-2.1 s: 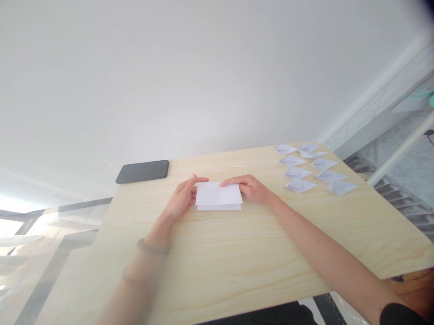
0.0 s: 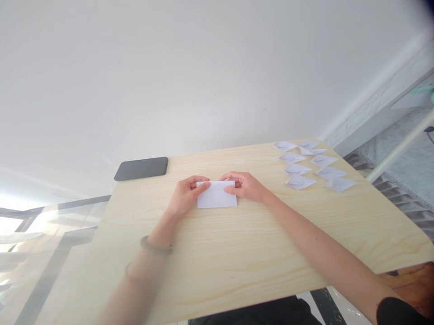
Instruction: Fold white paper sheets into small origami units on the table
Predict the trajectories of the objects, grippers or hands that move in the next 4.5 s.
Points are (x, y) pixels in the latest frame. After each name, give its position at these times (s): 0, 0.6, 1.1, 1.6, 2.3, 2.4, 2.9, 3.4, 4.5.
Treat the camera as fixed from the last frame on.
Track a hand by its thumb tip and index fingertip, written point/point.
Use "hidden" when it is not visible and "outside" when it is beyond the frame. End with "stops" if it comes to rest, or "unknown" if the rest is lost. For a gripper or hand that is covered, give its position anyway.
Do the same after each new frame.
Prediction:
white paper sheet: (217, 194) (217, 194) (217, 194) (222, 202) (224, 209) (222, 208) (215, 201) (209, 194) (220, 204)
left hand: (209, 184)/(209, 182) (208, 181)/(209, 183) (208, 182)/(209, 184) (216, 187)/(214, 189) (219, 192)/(219, 194) (217, 190)/(217, 192) (209, 186)/(209, 187) (203, 182)/(203, 183) (218, 190)/(218, 191)
right hand: (227, 190)/(221, 183) (226, 190)/(221, 183) (227, 191)/(221, 183) (222, 190)/(220, 190) (225, 192)/(226, 196) (226, 191)/(228, 194) (235, 193)/(237, 195) (235, 187)/(239, 191) (223, 191)/(222, 193)

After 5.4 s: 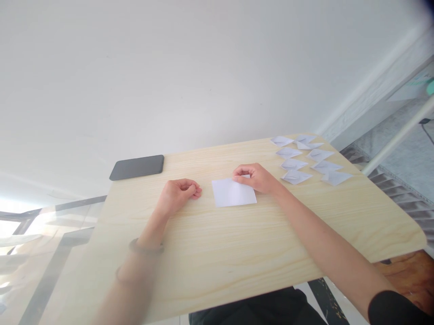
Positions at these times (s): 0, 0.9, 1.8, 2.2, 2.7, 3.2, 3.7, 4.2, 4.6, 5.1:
white paper sheet: (234, 192) (229, 200) (214, 199) (211, 196) (215, 188) (216, 185) stops
left hand: (200, 187)/(202, 190) (209, 192)/(208, 195) (205, 187)/(205, 190) (200, 185)/(200, 189) (206, 184)/(205, 177) (208, 186)/(212, 177) (207, 183)/(215, 173) (208, 184)/(214, 176) (214, 184)/(214, 177) (214, 185)/(214, 176)
right hand: (234, 181)/(234, 183) (229, 187)/(229, 188) (231, 187)/(230, 190) (236, 184)/(236, 187) (224, 179)/(226, 178) (228, 181)/(216, 176) (229, 181)/(218, 178) (231, 185)/(219, 180) (231, 185)/(220, 182) (232, 183)/(229, 185)

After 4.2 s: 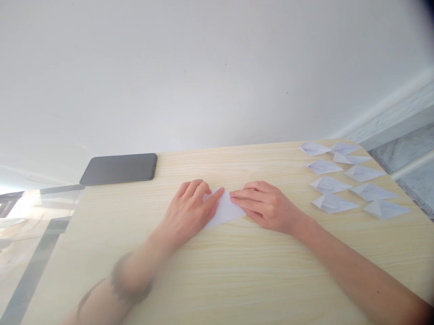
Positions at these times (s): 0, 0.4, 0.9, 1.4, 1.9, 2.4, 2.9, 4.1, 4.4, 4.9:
white paper sheet: (224, 208) (226, 206) (229, 207) (223, 208) (220, 217) (220, 222) (226, 224) (218, 223) (221, 223) (227, 225)
left hand: (214, 204)/(224, 191) (223, 205)/(223, 192) (224, 206)/(223, 192) (220, 202)/(217, 191) (220, 203)/(221, 202) (226, 208)/(226, 205) (214, 204)/(216, 210) (215, 204)/(215, 210) (215, 204)/(217, 210) (214, 207)/(222, 201)
right hand: (246, 207)/(230, 200) (247, 210)/(232, 203) (248, 205)/(243, 206) (243, 201)/(240, 194) (237, 207)/(236, 207) (234, 208)/(232, 211) (241, 207)/(242, 212) (240, 205)/(243, 208) (237, 204)/(240, 210) (243, 205)/(246, 211)

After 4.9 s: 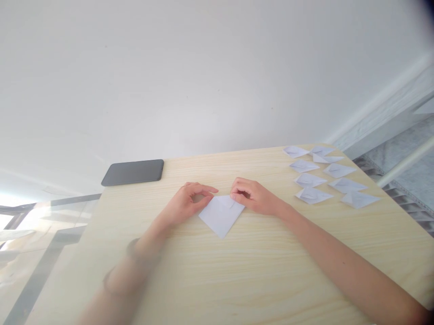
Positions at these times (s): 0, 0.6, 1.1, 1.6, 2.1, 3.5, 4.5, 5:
white paper sheet: (221, 213) (221, 203) (221, 187) (223, 185) stops
left hand: (210, 198)/(217, 195) (207, 198)/(214, 198) (211, 199)/(216, 195) (217, 205)/(222, 198) (216, 208)/(228, 199) (216, 209)/(225, 201) (216, 212)/(224, 205) (216, 212)/(223, 206)
right hand: (234, 196)/(238, 202) (234, 194)/(229, 191) (230, 203)/(228, 203) (233, 188)/(234, 191) (233, 190)/(237, 191) (244, 188)/(240, 179) (229, 199)/(233, 183) (245, 189)/(237, 179)

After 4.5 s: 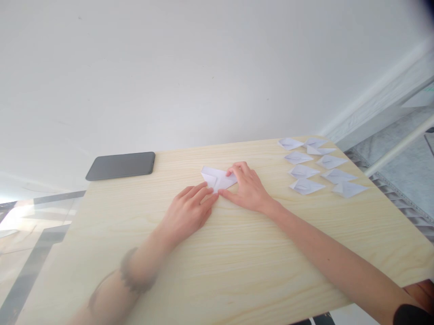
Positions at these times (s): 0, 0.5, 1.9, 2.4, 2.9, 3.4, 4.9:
left hand: (210, 205)/(218, 197) (209, 205)/(217, 199) (211, 204)/(220, 199) (212, 204)/(220, 199) (212, 204)/(220, 199) (212, 204)/(219, 199) (209, 195)/(208, 177)
right hand: (223, 191)/(227, 176) (239, 182)/(231, 171) (242, 180)/(231, 169) (231, 185)/(227, 170) (226, 188)/(228, 170) (238, 180)/(229, 169) (224, 190)/(221, 172)

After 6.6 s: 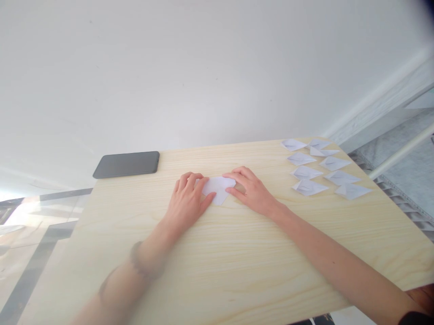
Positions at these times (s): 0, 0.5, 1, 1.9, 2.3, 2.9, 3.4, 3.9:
left hand: (213, 194)/(210, 180) (213, 194)/(209, 179) (213, 194)/(209, 180) (212, 195)/(213, 179) (212, 195)/(213, 180) (212, 195)/(215, 184) (214, 197)/(218, 191) (211, 195)/(210, 187)
right hand: (230, 189)/(223, 177) (230, 188)/(225, 176) (231, 186)/(227, 177) (235, 182)/(227, 175) (233, 185)/(226, 183) (231, 189)/(222, 190) (232, 195)/(228, 194) (230, 192)/(228, 188)

